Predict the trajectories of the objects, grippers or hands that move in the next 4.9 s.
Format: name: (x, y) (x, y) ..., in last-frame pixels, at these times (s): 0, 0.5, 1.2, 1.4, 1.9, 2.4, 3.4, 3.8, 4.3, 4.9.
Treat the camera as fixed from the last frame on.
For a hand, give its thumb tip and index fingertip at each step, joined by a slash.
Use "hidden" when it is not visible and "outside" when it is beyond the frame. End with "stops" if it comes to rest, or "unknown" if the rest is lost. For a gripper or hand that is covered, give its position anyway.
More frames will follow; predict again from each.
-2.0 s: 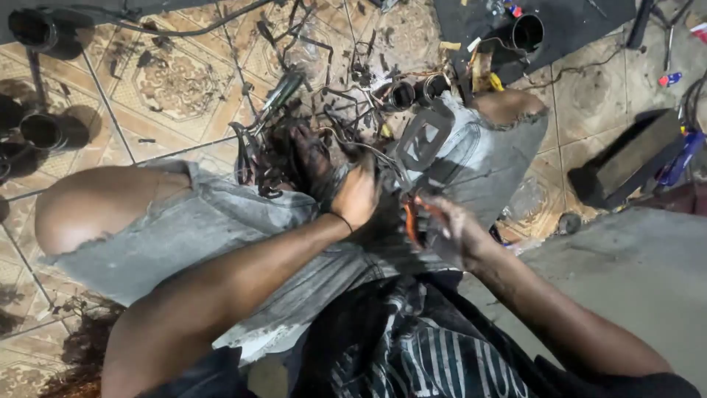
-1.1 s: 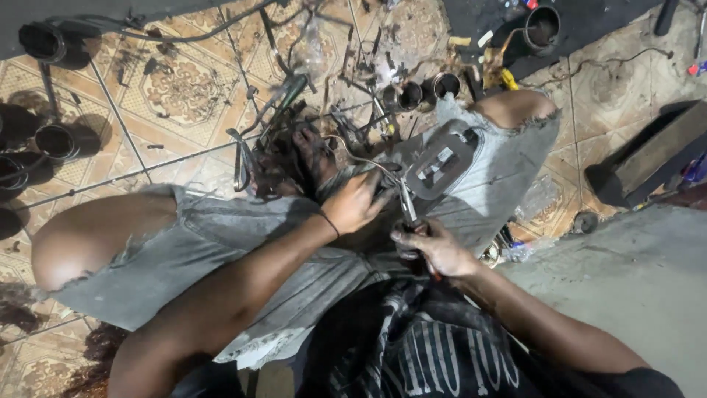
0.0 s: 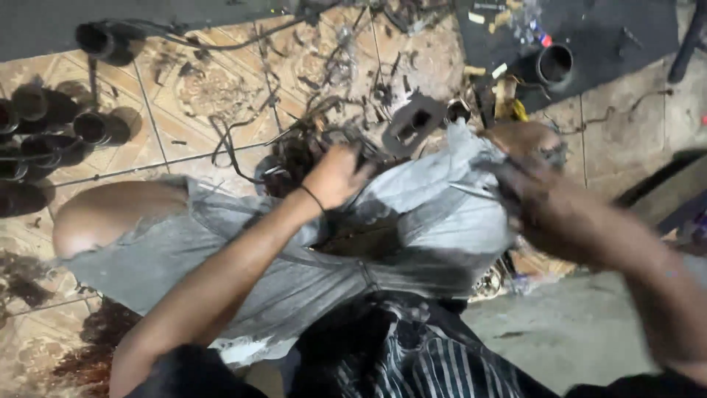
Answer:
dark rectangular coil with trailing copper wire: (413, 125) (411, 147) (409, 164) (408, 166) (395, 140) (299, 66) (361, 65) (404, 85) (389, 104) (374, 100)
orange-handled needle-nose pliers: (510, 188) (412, 122) (415, 146) (412, 149) (459, 66) (374, 73) hidden hidden hidden hidden
left hand: (375, 162)/(362, 165) (382, 173)/(362, 183) (376, 180)/(360, 183) (376, 179)/(360, 184) (364, 172)/(346, 179) (289, 100)/(271, 79) (317, 106)/(316, 93) (357, 127)/(339, 99) (337, 141)/(332, 98) (341, 142)/(326, 106)
right hand: (514, 210)/(476, 166) (443, 120)/(397, 102) (433, 156)/(423, 151) (426, 166)/(403, 152) (481, 102)/(485, 87) (378, 105)/(379, 95) (386, 54)/(387, 56) (461, 41)/(432, 50) (398, 71)/(395, 77) (386, 77)/(374, 73)

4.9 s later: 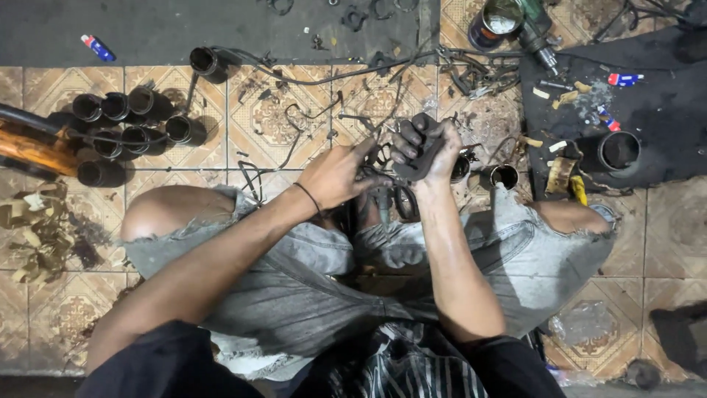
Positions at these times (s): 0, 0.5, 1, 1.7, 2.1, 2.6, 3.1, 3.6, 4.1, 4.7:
dark rectangular coil with trailing copper wire: (420, 153) (428, 160) (420, 142) (409, 133) (399, 101) (414, 136) (407, 250) (432, 205) (412, 174) (411, 186)
left hand: (381, 185)/(374, 149) (374, 190)/(361, 171) (376, 173)/(353, 174) (365, 161)/(339, 156) (349, 125)/(320, 149) (342, 153)/(307, 159) (319, 233)/(284, 209) (316, 201)/(299, 201) (319, 198)/(296, 209) (305, 210)/(293, 213)
right hand: (435, 134)/(425, 130) (448, 140)/(434, 136) (437, 123)/(426, 123) (426, 108)/(417, 114) (441, 83)/(389, 60) (369, 150)/(324, 108) (344, 211)/(332, 199) (360, 195)/(345, 193) (376, 187)/(368, 169) (387, 203)/(392, 188)

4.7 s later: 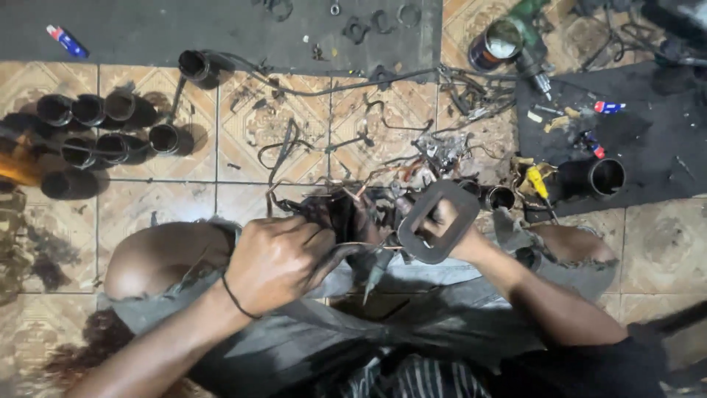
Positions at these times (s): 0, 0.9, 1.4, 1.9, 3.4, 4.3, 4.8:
dark rectangular coil with trailing copper wire: (437, 221) (400, 260) (420, 251) (374, 214) (348, 132) (387, 149) (404, 163)
left hand: (336, 254)/(319, 254) (407, 333)/(451, 282) (425, 288)/(453, 241) (401, 229)/(378, 195) (351, 127)/(346, 127) (393, 135)/(370, 152) (366, 133)/(341, 167)
right hand: (402, 231)/(407, 215) (401, 244)/(401, 230) (411, 266)/(406, 252) (372, 221)/(388, 206) (389, 148)/(380, 158) (413, 189)/(401, 183) (430, 203)/(417, 193)

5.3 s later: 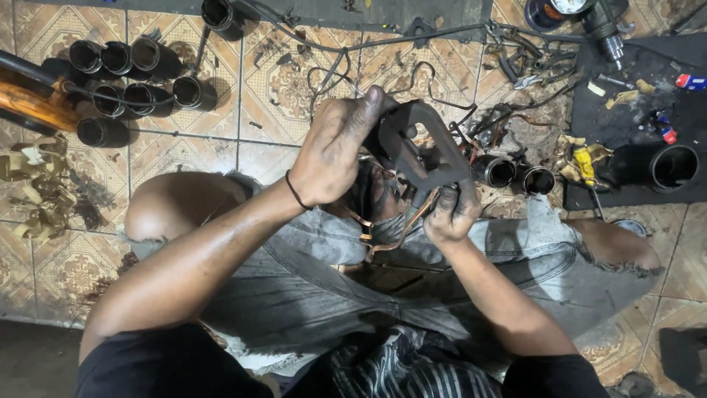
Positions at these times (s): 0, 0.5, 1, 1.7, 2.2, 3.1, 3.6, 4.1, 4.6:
dark rectangular coil with trailing copper wire: (423, 144) (437, 147) (428, 149) (432, 156) (442, 150) (477, 119) (468, 133) (450, 124) (448, 131)
left hand: (373, 98)/(377, 139) (398, 112)/(403, 123) (388, 112)/(393, 117) (385, 126)/(389, 127) (395, 121)/(404, 115) (399, 136)/(437, 135) (402, 140)/(437, 140) (416, 148)/(426, 127) (414, 143)/(422, 134)
right hand: (462, 186)/(439, 182) (470, 192)/(449, 190) (464, 196)/(446, 193) (471, 199)/(454, 203) (484, 198)/(463, 196) (500, 187)/(517, 159) (489, 190)/(480, 173) (473, 172)/(464, 164) (474, 180)/(460, 173)

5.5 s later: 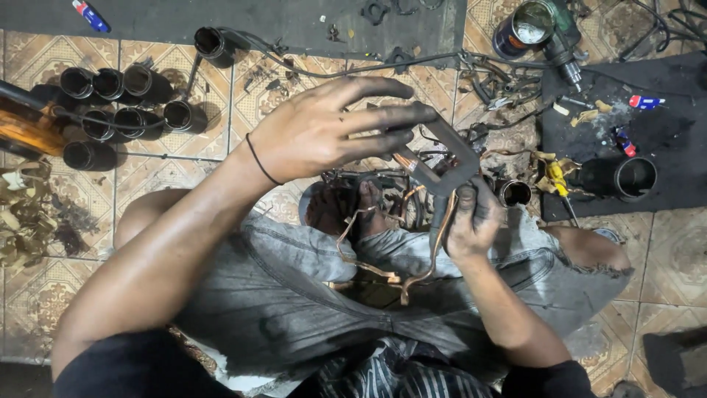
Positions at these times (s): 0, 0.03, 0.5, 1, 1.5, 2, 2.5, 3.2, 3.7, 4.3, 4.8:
dark rectangular coil with trailing copper wire: (439, 153) (440, 153) (448, 167) (439, 150) (424, 163) (420, 162) (433, 158) (382, 141) (403, 123) outside outside
left hand: (373, 144)/(407, 133) (379, 145)/(410, 135) (393, 160)/(388, 176) (399, 161)/(411, 114) (417, 194)/(412, 188) (425, 195)/(417, 188) (433, 196)/(452, 140) (384, 180)/(393, 97) (396, 159)/(398, 140) (624, 186)/(654, 155) (702, 326)/outside
right hand: (466, 196)/(453, 194) (469, 197)/(454, 192) (488, 204)/(470, 186) (479, 191)/(458, 183) (450, 192)/(437, 198) (452, 183)/(438, 182) (451, 182)/(435, 181) (402, 178)/(400, 178) (428, 163)/(412, 163) (680, 220)/(608, 227) (680, 319)/(690, 300)

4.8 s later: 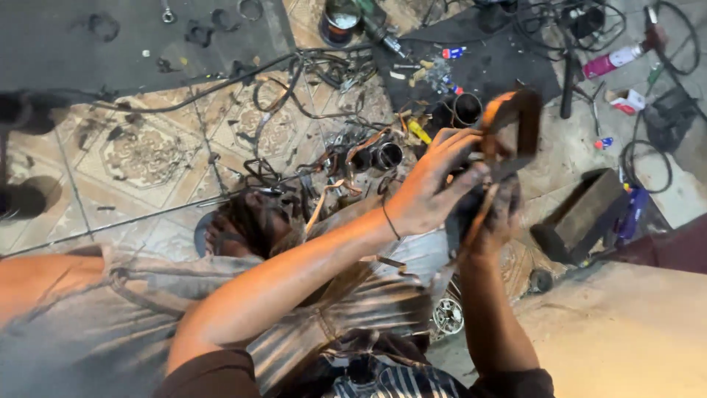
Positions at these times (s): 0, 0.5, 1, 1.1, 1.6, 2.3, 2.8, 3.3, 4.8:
dark rectangular coil with trailing copper wire: (511, 133) (219, 60) (167, 16) (157, 6) outside (295, 126) (331, 207) (319, 215) (315, 240)
orange-handled needle-nose pliers: hidden hidden hidden hidden hidden (403, 137) (410, 187) (399, 190) (378, 211)
left hand: (487, 168)/(494, 143) (218, 44)/(238, 6) (202, 27)/(211, 15) (201, 27)/(203, 22) (152, 11)/(125, 7) (290, 160)/(280, 114) (304, 218)/(311, 204) (305, 231)/(316, 204) (292, 242)/(300, 232)
right hand: (499, 182)/(500, 166) (414, 98)/(410, 84) (319, 160)/(322, 160) (316, 165)/(322, 160) (308, 162)/(328, 159) (428, 120)/(408, 133) (426, 194)/(412, 192) (415, 198)/(445, 206) (390, 208)/(393, 204)

